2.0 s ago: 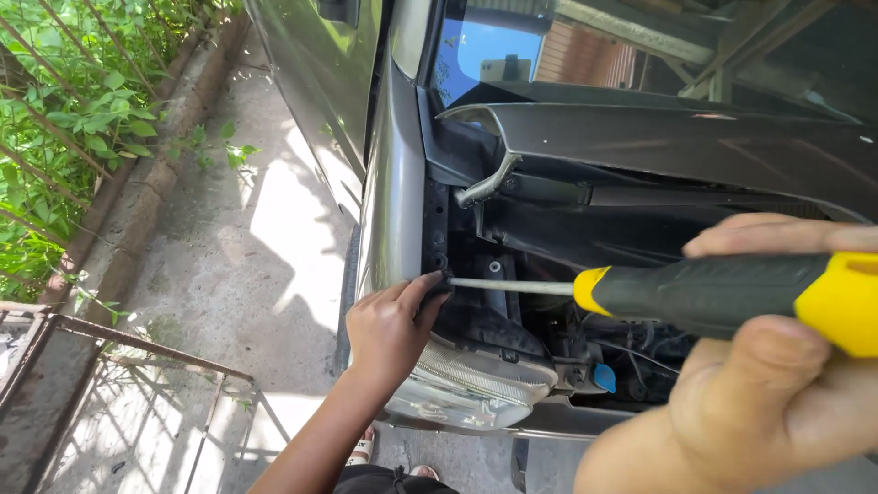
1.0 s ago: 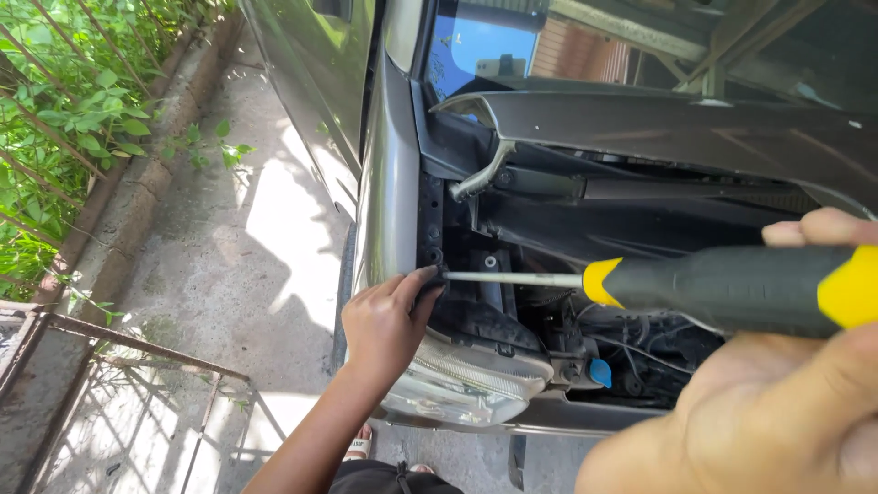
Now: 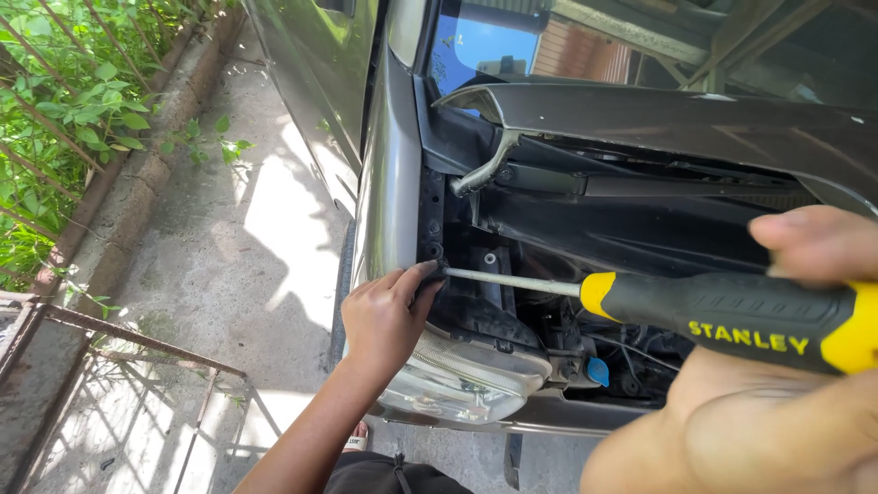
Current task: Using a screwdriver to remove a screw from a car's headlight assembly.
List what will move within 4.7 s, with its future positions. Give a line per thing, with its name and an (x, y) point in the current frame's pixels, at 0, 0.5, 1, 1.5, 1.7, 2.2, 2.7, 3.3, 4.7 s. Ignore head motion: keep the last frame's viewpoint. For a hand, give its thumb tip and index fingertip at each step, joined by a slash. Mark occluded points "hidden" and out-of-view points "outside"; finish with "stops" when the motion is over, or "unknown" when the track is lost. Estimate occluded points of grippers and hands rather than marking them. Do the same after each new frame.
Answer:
yellow and black Stanley screwdriver: (707, 310) (698, 261) (700, 252) (655, 294) (690, 310) (697, 299) (684, 346) (679, 360) (665, 333)
right hand: outside/(826, 253) (861, 314)/(813, 223) outside/(784, 213) outside/(820, 259) outside/(799, 278) outside outside/(876, 346) outside/(854, 355) (764, 383)/(794, 302)

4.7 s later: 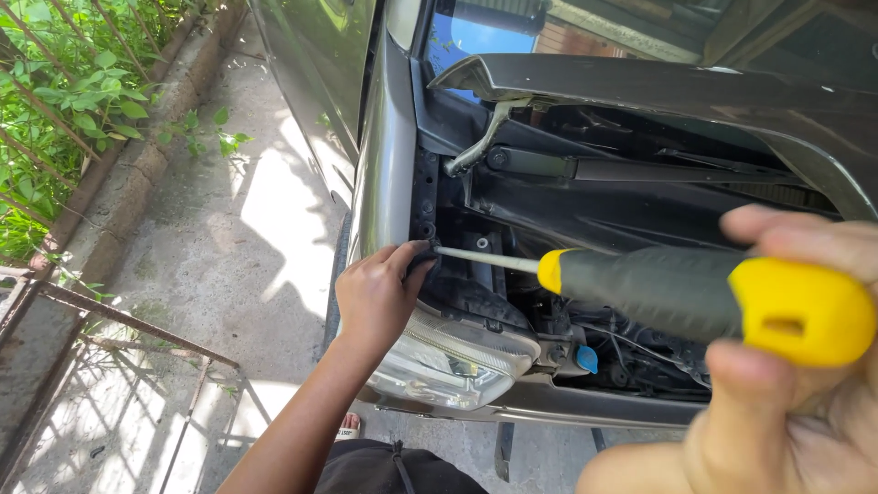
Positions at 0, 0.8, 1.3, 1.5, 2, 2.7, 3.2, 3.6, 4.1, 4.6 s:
yellow and black Stanley screwdriver: (645, 287) (644, 304) (687, 270) (678, 287) (667, 307) (660, 292) (673, 288) (632, 357) (659, 327) (642, 320)
right hand: (733, 324)/(765, 255) (661, 324)/(745, 290) (763, 282)/(818, 215) (732, 295)/(810, 251) outside/(828, 317) (721, 303)/(760, 265) (739, 329)/(787, 276) outside/(782, 351) (739, 332)/(770, 328) (725, 373)/(863, 281)

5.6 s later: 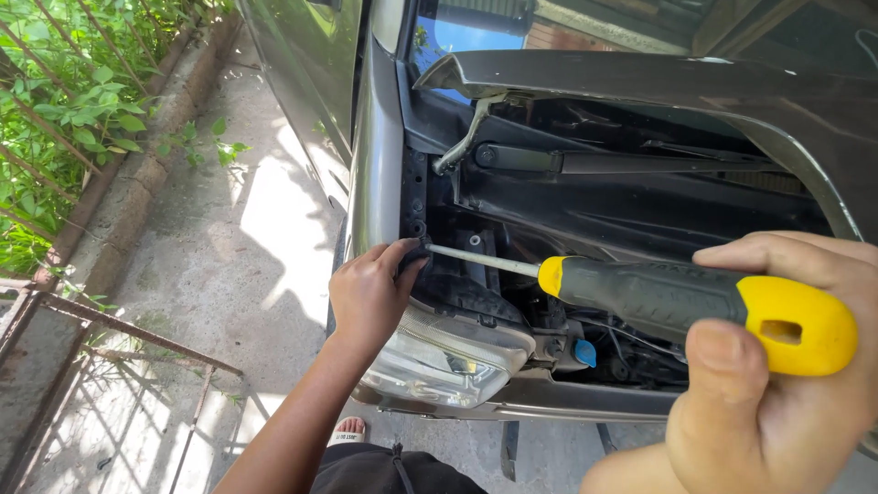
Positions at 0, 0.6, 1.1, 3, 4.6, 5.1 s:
yellow and black Stanley screwdriver: (638, 294) (641, 351) (654, 321) hidden (643, 317) (633, 329)
right hand: (733, 315)/(720, 263) (835, 438)/(755, 403) (742, 327)/(796, 305) unknown

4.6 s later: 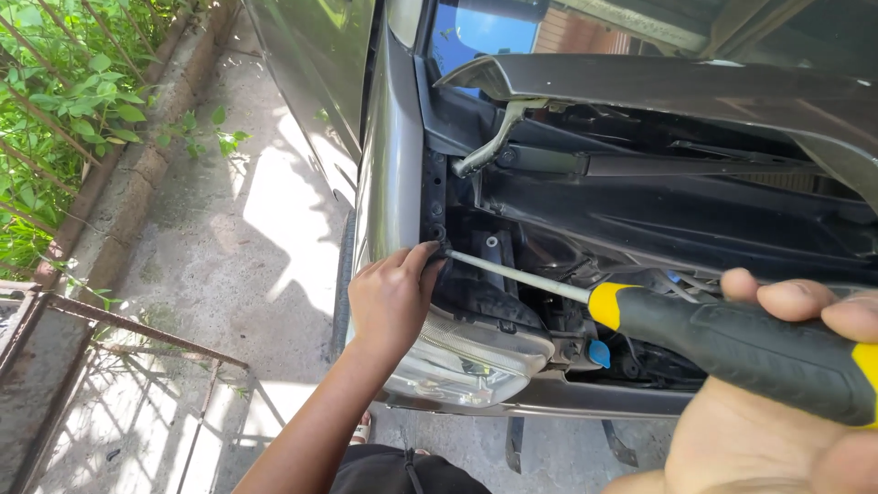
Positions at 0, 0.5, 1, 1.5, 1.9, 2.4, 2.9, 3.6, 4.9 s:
yellow and black Stanley screwdriver: (700, 338) (693, 353) (691, 314) (688, 324) (694, 345) (673, 327) (713, 352) (649, 383) (692, 348)
right hand: outside/(852, 321) (860, 452)/(817, 377) outside/(808, 285) outside/(827, 284) (858, 436)/(763, 342) (692, 380)/(802, 283) outside outside/(810, 466) (765, 415)/(826, 339)

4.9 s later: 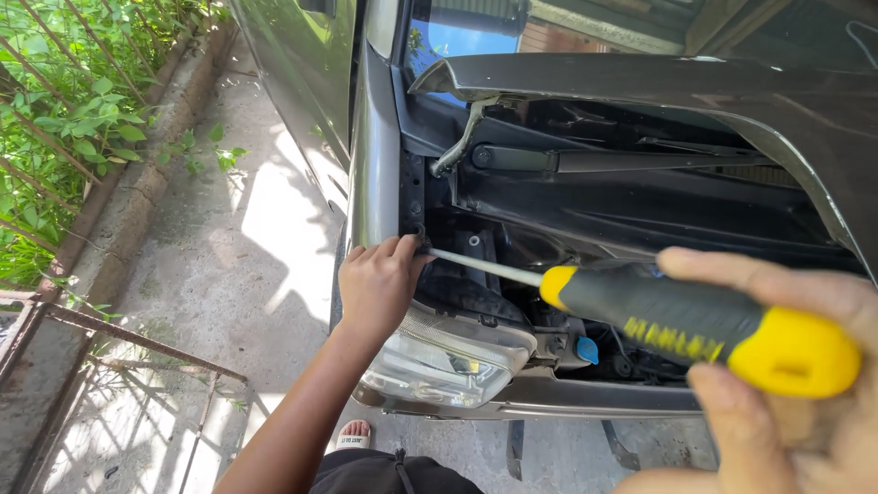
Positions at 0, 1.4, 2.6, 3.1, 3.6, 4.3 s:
yellow and black Stanley screwdriver: (638, 307) (628, 308) (623, 352) (662, 364) (678, 306) (657, 293)
left hand: (432, 249)/(410, 259) (425, 264)/(429, 240) (418, 259)/(429, 245) (430, 252)/(420, 257) (429, 260)/(427, 243) (435, 252)/(412, 255)
right hand: (701, 362)/(747, 289) (751, 384)/(725, 296) (799, 443)/(717, 457) (820, 431)/(808, 408) outside/(749, 341) outside/(804, 290)

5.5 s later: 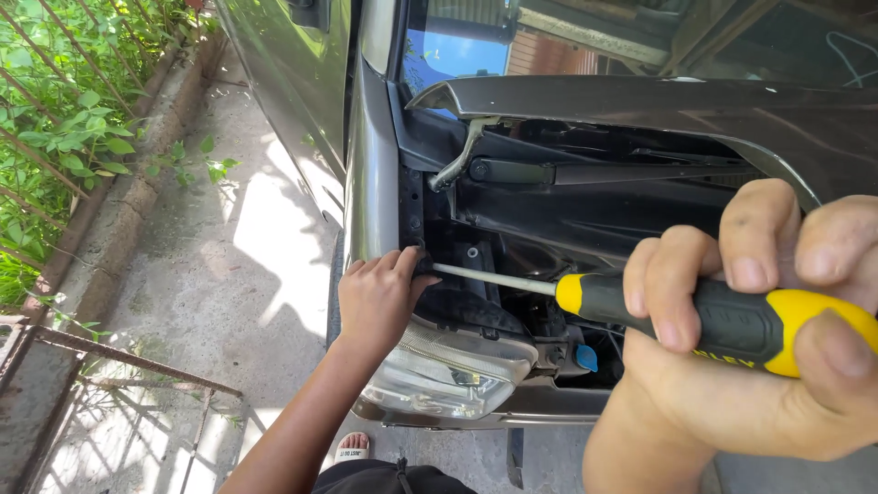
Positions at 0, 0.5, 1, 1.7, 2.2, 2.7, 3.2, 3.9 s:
yellow and black Stanley screwdriver: (658, 307) (628, 297) (653, 271) (652, 234) (694, 258) (737, 323) (760, 387) (594, 416)
small black rubber piece with screw: (423, 265) (423, 268) (419, 265) (423, 264) (413, 267) (411, 291) (413, 335) hidden
left hand: (439, 274)/(415, 260) (432, 274)/(422, 257) (431, 270)/(412, 268) (429, 266)/(418, 261) (425, 271)/(411, 259) (420, 294)/(408, 276) (414, 345)/(415, 333) (373, 386)/(369, 405)
right hand: (800, 340)/(797, 283) (843, 394)/(752, 239) (803, 333)/(792, 221) (722, 179)/(811, 171) (801, 207)/(783, 234) outside/(854, 344) outside/(875, 363) (541, 397)/(537, 354)

